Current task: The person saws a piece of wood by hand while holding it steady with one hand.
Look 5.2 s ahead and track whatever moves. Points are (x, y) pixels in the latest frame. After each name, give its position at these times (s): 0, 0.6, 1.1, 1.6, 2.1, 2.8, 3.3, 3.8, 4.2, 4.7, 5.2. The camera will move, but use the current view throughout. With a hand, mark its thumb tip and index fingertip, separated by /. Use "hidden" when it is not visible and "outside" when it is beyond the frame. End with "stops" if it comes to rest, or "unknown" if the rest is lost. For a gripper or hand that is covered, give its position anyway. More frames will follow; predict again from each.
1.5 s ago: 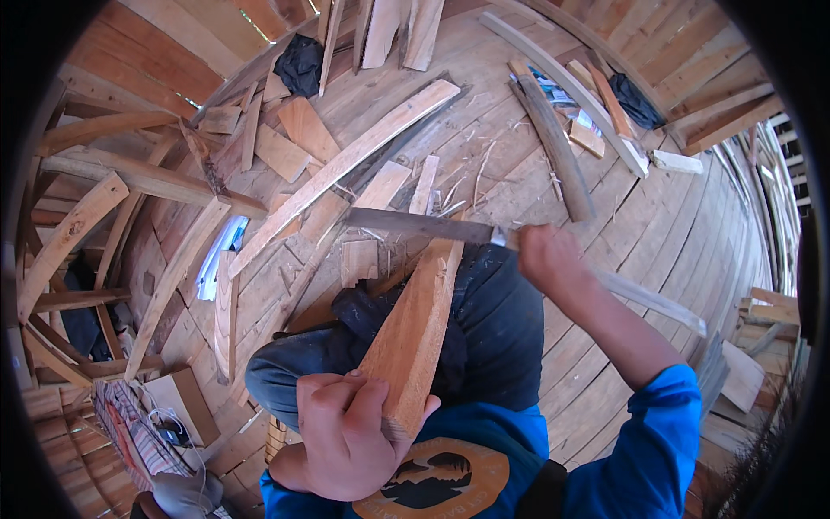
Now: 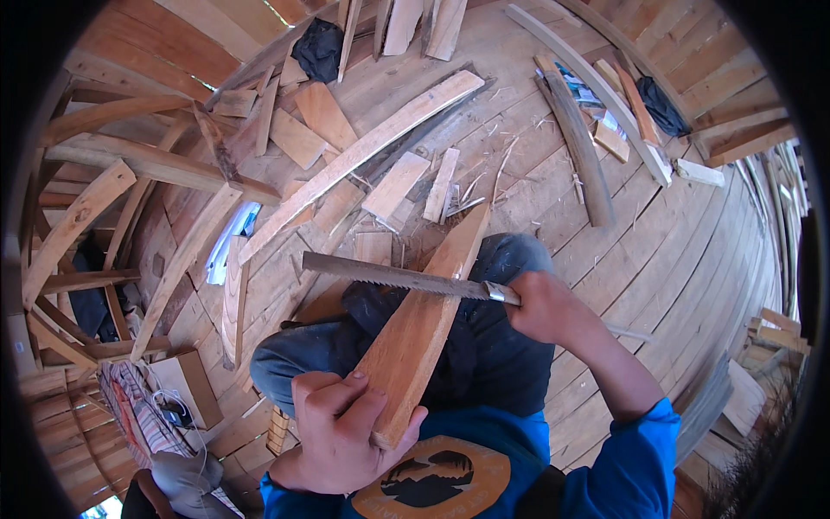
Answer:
tapered piece of wood: (418, 331) (421, 332) (423, 336) (408, 328) (356, 320) (395, 337) (419, 337) (429, 334) (421, 337) (412, 330) (414, 331)
hand saw with long handle: (447, 287) (469, 253) (443, 292) (512, 213) (482, 209) (414, 260) (465, 242) (442, 257) (439, 277) (456, 248) (438, 240)
left hand: (417, 416)/(378, 395) (427, 415)/(385, 394) (424, 415)/(400, 401) (387, 413)/(383, 410) (345, 365)/(267, 331) (387, 388)/(334, 363) (420, 400)/(397, 404) (435, 399)/(412, 409) (431, 401)/(401, 412) (409, 397)/(378, 405) (411, 399)/(380, 409)
right hand: (509, 304)/(514, 306) (524, 272)/(532, 272) (507, 308)/(513, 309) (526, 275)/(536, 289) (503, 269)/(512, 283) (469, 309)/(477, 319) (504, 286)/(510, 306) (496, 312)/(506, 335) (489, 311)/(500, 333) (490, 292)/(503, 313) (485, 278)/(500, 300)

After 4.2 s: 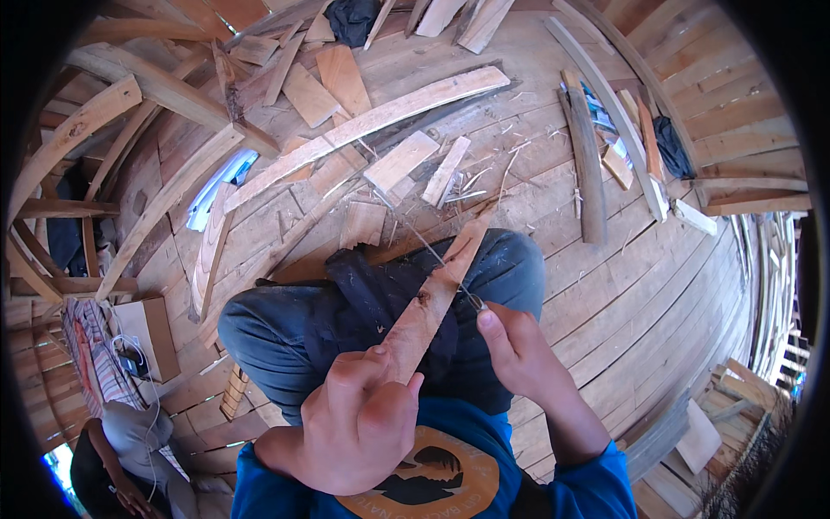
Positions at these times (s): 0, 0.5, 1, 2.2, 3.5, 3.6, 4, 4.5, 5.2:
tapered piece of wood: (423, 311) (413, 303) (414, 305) (409, 302) (390, 290) (384, 290) (373, 285) (362, 286) (361, 294)
hand saw with long handle: (438, 257) (459, 232) (443, 221) (459, 213) (447, 206) (421, 230) (451, 214) stops
left hand: (419, 381)/(393, 389) (396, 374)/(367, 378) (398, 377)/(368, 382) (380, 370)/(346, 369) (345, 352)/(300, 358) (338, 351)/(294, 357) (326, 346)/(280, 349) (311, 329)/(267, 326) (314, 329)/(276, 324)
right hand: (485, 300)/(488, 326) (487, 282)/(493, 306) (485, 267)/(492, 293) (495, 252)/(507, 276) (488, 240)/(504, 266) (473, 250)/(494, 275) (486, 251)/(510, 270) (484, 242)/(510, 253) (489, 240)/(516, 246)

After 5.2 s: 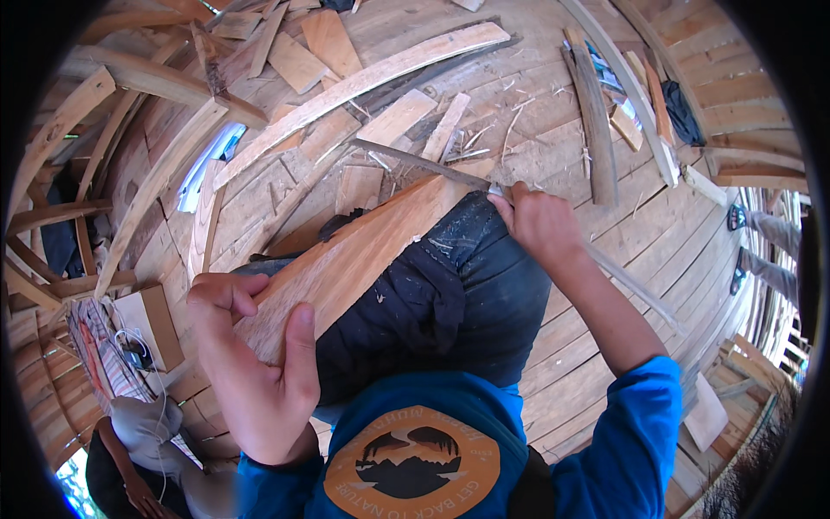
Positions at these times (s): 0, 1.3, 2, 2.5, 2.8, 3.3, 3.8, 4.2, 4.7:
tapered piece of wood: (348, 263) (343, 297) (260, 361) (269, 356) (300, 361) (292, 351) (279, 342) (266, 339) (275, 350)
hand saw with long handle: (451, 173) (408, 189) (295, 254) (351, 228) (290, 279) (307, 256) (348, 217) (337, 222) (280, 267)
left hand: (297, 307)/(251, 305) (359, 337)/(311, 286) (294, 405)/(209, 395) (297, 404)/(221, 402) (322, 422)/(251, 423) (325, 421)/(243, 422) (307, 424)/(214, 422) (274, 418)/(202, 420) (267, 420)/(199, 421)
right hand: (492, 200)/(522, 206) (452, 271)/(451, 298) (377, 318)/(402, 342) (400, 288)/(422, 315) (377, 329)/(402, 346) (387, 300)/(404, 322) (386, 271)/(401, 301) (376, 269)/(397, 300) (354, 274)/(379, 298)

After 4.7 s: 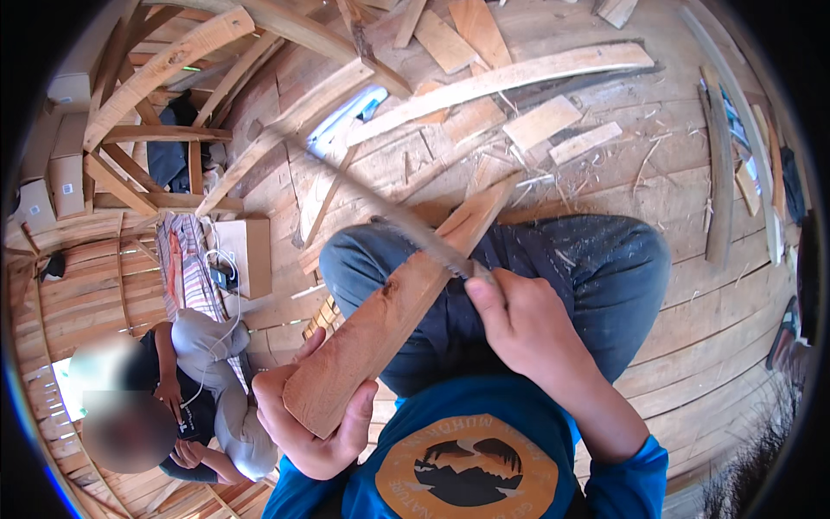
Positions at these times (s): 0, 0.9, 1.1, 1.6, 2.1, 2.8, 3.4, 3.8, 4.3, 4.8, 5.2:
tapered piece of wood: (393, 308) (390, 315) (391, 320) (371, 325) (384, 329) (438, 331) (444, 330) (438, 331) (437, 327) (415, 337) (435, 328)
hand saw with long handle: (412, 231) (464, 171) (473, 225) (383, 286) (387, 266) (382, 366) (392, 377) (481, 262) (421, 295) (410, 313) (448, 278)
left hand: (360, 372)/(285, 352) (379, 379)/(320, 354) (377, 381)/(330, 358) (384, 423)/(293, 337) (368, 421)/(320, 405) (412, 429)/(401, 467) (414, 433)/(401, 471) (405, 429)/(394, 473) (400, 430)/(379, 468) (390, 420)/(363, 453) (408, 428)/(381, 466)
right hand: (486, 258)/(497, 289) (502, 238)/(514, 270) (496, 250)/(510, 278) (445, 333)/(473, 346) (445, 322)/(470, 333) (466, 381)/(508, 373) (472, 378)/(516, 371) (515, 311)/(548, 317) (488, 326)/(520, 335) (468, 339)/(507, 342) (502, 310)/(532, 323)

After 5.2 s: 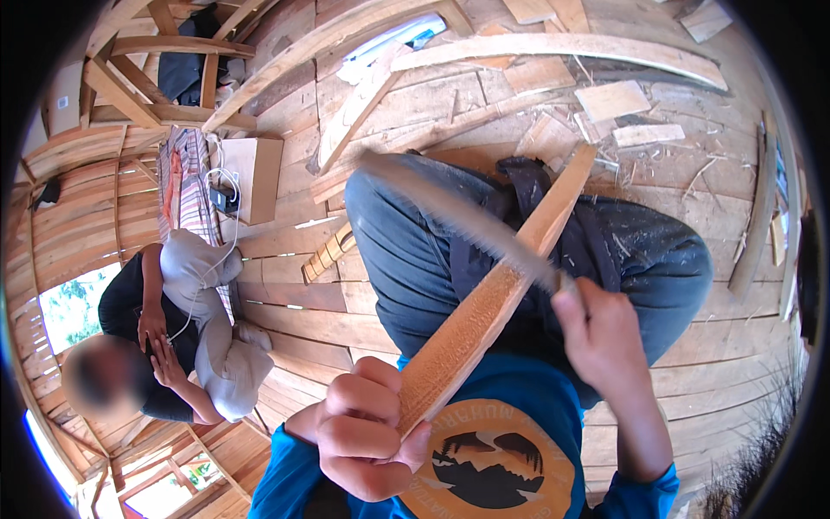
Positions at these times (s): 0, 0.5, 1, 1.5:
tapered piece of wood: (493, 298) (469, 299) (478, 293) (480, 302)
hand saw with long handle: (495, 237) (488, 232) (443, 274) (481, 247)
left hand: (442, 417)/(405, 462) (421, 403)/(385, 443) (416, 391)/(386, 431) (437, 406)/(401, 448)
right hand: (553, 288)/(576, 307) (542, 283)/(563, 305) (505, 319)/(541, 324) (525, 302)/(563, 311)

